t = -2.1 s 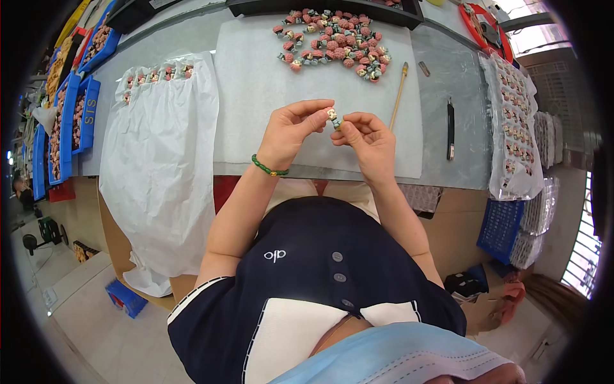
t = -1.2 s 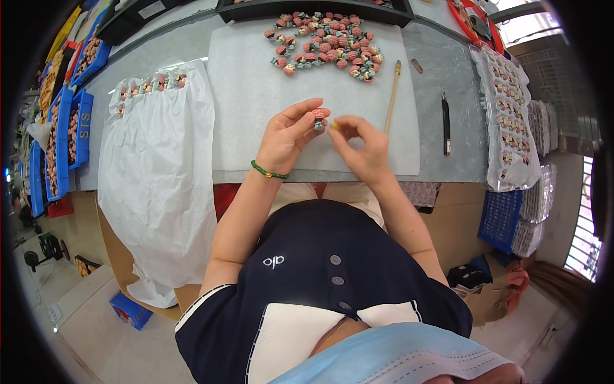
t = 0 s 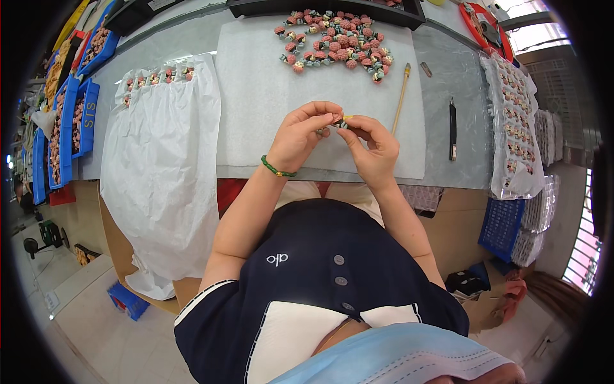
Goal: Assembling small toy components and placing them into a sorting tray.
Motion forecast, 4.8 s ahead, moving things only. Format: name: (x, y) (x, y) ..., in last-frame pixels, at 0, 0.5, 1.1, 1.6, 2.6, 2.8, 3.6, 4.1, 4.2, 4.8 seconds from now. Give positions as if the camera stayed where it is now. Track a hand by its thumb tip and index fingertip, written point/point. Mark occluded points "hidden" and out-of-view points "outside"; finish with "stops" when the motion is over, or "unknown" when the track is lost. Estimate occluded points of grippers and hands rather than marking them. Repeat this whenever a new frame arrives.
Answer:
small pink-capped figurine: (321, 131) (329, 119) (217, 146) (180, 130) (148, 115) stops
small pink-capped figurine: (340, 122) (345, 128) (262, 135) hidden hidden hidden hidden hidden hidden hidden
small pink-capped figurine: hidden hidden hidden hidden (359, 130) (351, 135) (342, 137) stops
left hand: (330, 113)/(337, 109) (327, 111)/(334, 98) (252, 146)/(250, 117) (128, 108)/(125, 106) (350, 129)/(354, 117) (342, 129)/(346, 121) (335, 126)/(340, 123) stops
right hand: (343, 132)/(350, 117) (352, 134)/(358, 122) (281, 131)/(275, 127) (286, 151)/(287, 147) (367, 134)/(365, 128) (364, 138)/(358, 133) (353, 142)/(348, 135) (345, 146)/(347, 135) (346, 146)/(347, 136) (338, 148)/(342, 138)

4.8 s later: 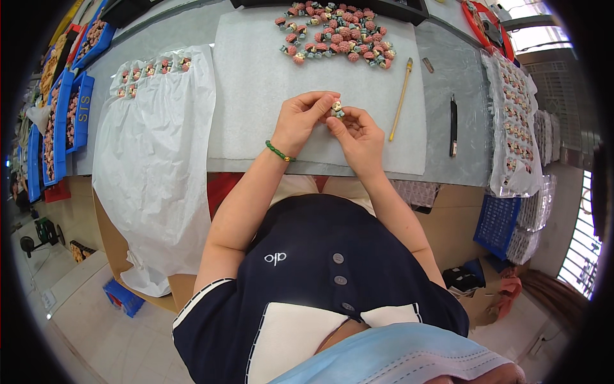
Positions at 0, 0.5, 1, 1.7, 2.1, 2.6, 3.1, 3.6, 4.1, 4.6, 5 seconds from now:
small pink-capped figurine: (338, 108) (338, 109) (337, 108) (337, 111) (335, 111) (326, 110) (335, 128) (333, 126) (330, 124) (328, 121) (325, 111)
small pink-capped figurine: hidden hidden hidden hidden hidden hidden (357, 72) (342, 112) (345, 114) (345, 116) (327, 123)
left hand: (330, 98)/(339, 97) (333, 103)/(337, 97) (332, 101)/(336, 96) (330, 105)/(338, 98) (328, 104)/(335, 97) (321, 98)/(334, 93) (333, 113)/(343, 114) (333, 102)/(343, 105) (335, 106)/(342, 98) (332, 108)/(342, 99) (322, 116)/(325, 97)
right hand: (334, 120)/(337, 110) (343, 110)/(331, 118) (345, 107)/(330, 117) (345, 112)/(334, 112) (337, 120)/(343, 110) (347, 75)/(353, 64) (358, 81)/(360, 67) (353, 126)/(354, 111) (353, 121)/(351, 114) (353, 127)/(360, 117) (334, 120)/(336, 112)

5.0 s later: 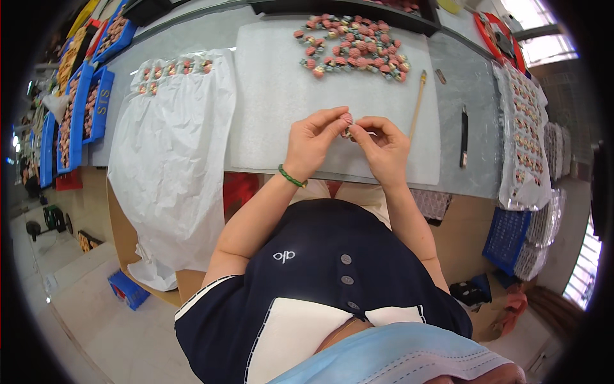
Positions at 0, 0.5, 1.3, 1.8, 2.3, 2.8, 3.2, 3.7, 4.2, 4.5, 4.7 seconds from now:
small pink-capped figurine: (346, 120) (149, 89) hidden hidden hidden hidden hidden hidden hidden hidden hidden
small pink-capped figurine: (347, 132) (152, 85) hidden hidden hidden hidden hidden hidden hidden hidden hidden
small pink-capped figurine: hidden hidden (310, 57) (319, 56) (363, 121) (327, 109) (313, 110) (301, 118) hidden hidden hidden
small pink-capped figurine: hidden hidden (325, 73) (325, 73) (325, 73) (325, 73) (325, 73) (338, 93) (350, 113) (359, 125) (360, 129)
left hand: (344, 125)/(347, 108) (161, 86)/(152, 75) (191, 68)/(169, 61) (316, 69)/(324, 56) (357, 114)/(365, 108) (319, 100)/(327, 91) (301, 103)/(312, 91) (300, 100)/(310, 92) (350, 107)/(357, 103) (360, 121)/(366, 114) (359, 122)/(370, 116)
right hand: (354, 129)/(356, 122) (327, 143)/(333, 112) (344, 143)/(350, 112) (355, 153)/(360, 123) (370, 129)/(370, 119) (348, 105)/(348, 95) (332, 86)/(318, 68) (324, 80)/(309, 67) (374, 125)/(382, 107) (371, 133)/(370, 124) (370, 138)/(375, 127)

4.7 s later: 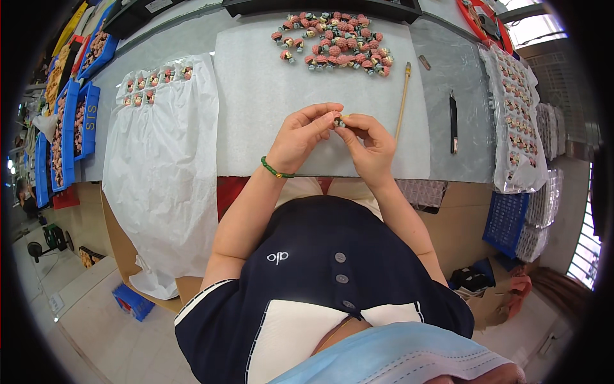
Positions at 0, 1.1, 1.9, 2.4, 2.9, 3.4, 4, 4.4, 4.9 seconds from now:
pile of pink-capped figurines: (338, 42) (338, 42) (338, 42) (344, 42) (326, 41) (337, 46) (336, 69) (344, 76) (345, 76)
small pink-capped figurine: (339, 122) (323, 121) hidden hidden hidden hidden hidden hidden hidden
thin wooden brush: (402, 104) (402, 104) (402, 104) (402, 104) (402, 104) (402, 104) (402, 104) (402, 104) (415, 107)
left hand: (328, 115)/(340, 108) (301, 139)/(300, 113) (163, 92)/(147, 81) (179, 88)/(156, 76) (283, 48)/(268, 31) (315, 16)/(300, 4) (311, 17)/(315, 18) (339, 26)/(347, 32) (322, 25)/(327, 27)
right hand: (342, 130)/(346, 119) (308, 126)/(311, 118) (319, 120)/(308, 123) (289, 61)/(287, 50) (332, 46)/(337, 33) (328, 13)/(335, 1) (347, 42)/(348, 32) (389, 51)/(387, 42) (427, 114)/(431, 99)

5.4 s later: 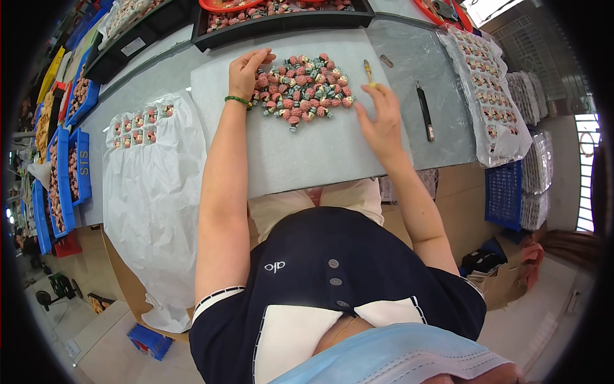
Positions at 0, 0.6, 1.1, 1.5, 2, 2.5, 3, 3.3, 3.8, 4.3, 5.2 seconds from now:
small pink-capped figurine: hidden (305, 125) (301, 130) (292, 130) (269, 135) (273, 136) (277, 136) (279, 137) (284, 136) (246, 160) hidden
small pink-capped figurine: hidden hidden hidden hidden (281, 121) (288, 137) (292, 142) (295, 140) (294, 147) (258, 155) hidden
left hand: (261, 52)/(269, 51) (297, 122)/(301, 114) (291, 123)/(299, 116) (287, 129)/(294, 119) (266, 136)/(272, 127) (279, 128)/(288, 124) (281, 143)/(290, 130) (276, 136)/(283, 119) (285, 141)/(287, 125) (256, 167)/(250, 141) (179, 129)/(153, 121)
right hand: (365, 100)/(371, 86) (306, 131)/(310, 118) (311, 128)/(307, 128) (298, 138)/(299, 129) (293, 126)/(283, 116) (295, 145)/(296, 131) (301, 147)/(301, 140) (304, 148)/(306, 137) (300, 148)/(301, 139) (277, 146)/(266, 147) (283, 133)/(288, 118)

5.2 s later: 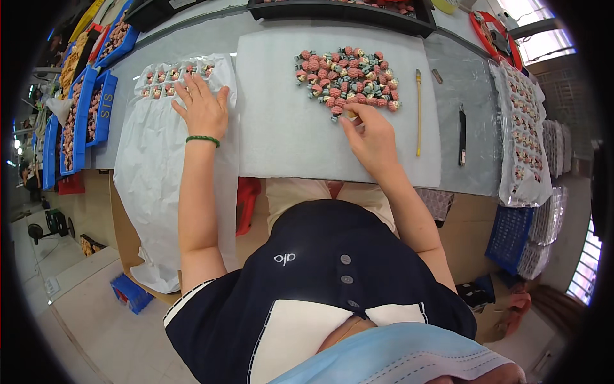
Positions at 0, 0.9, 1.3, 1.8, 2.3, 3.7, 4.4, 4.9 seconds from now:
small pink-capped figurine: (337, 112) (358, 131) (353, 130) hidden hidden hidden (110, 119) hidden
small pink-capped figurine: hidden (361, 101) (361, 101) (361, 102) (353, 122) (351, 127) (104, 126) hidden
left hand: (225, 88)/(199, 73) (358, 127)/(365, 118) (352, 123)/(359, 117) (336, 114)/(341, 108) (343, 116)/(352, 114) (352, 137)/(354, 121) (108, 120)/(100, 118) (142, 105)/(131, 105)
right hand: (342, 121)/(350, 108) (371, 137)/(367, 129) (358, 141)/(363, 131) (364, 109)/(364, 92) (366, 130)/(368, 117) (359, 132)/(358, 125) (306, 140)/(297, 142) (311, 132)/(301, 135)

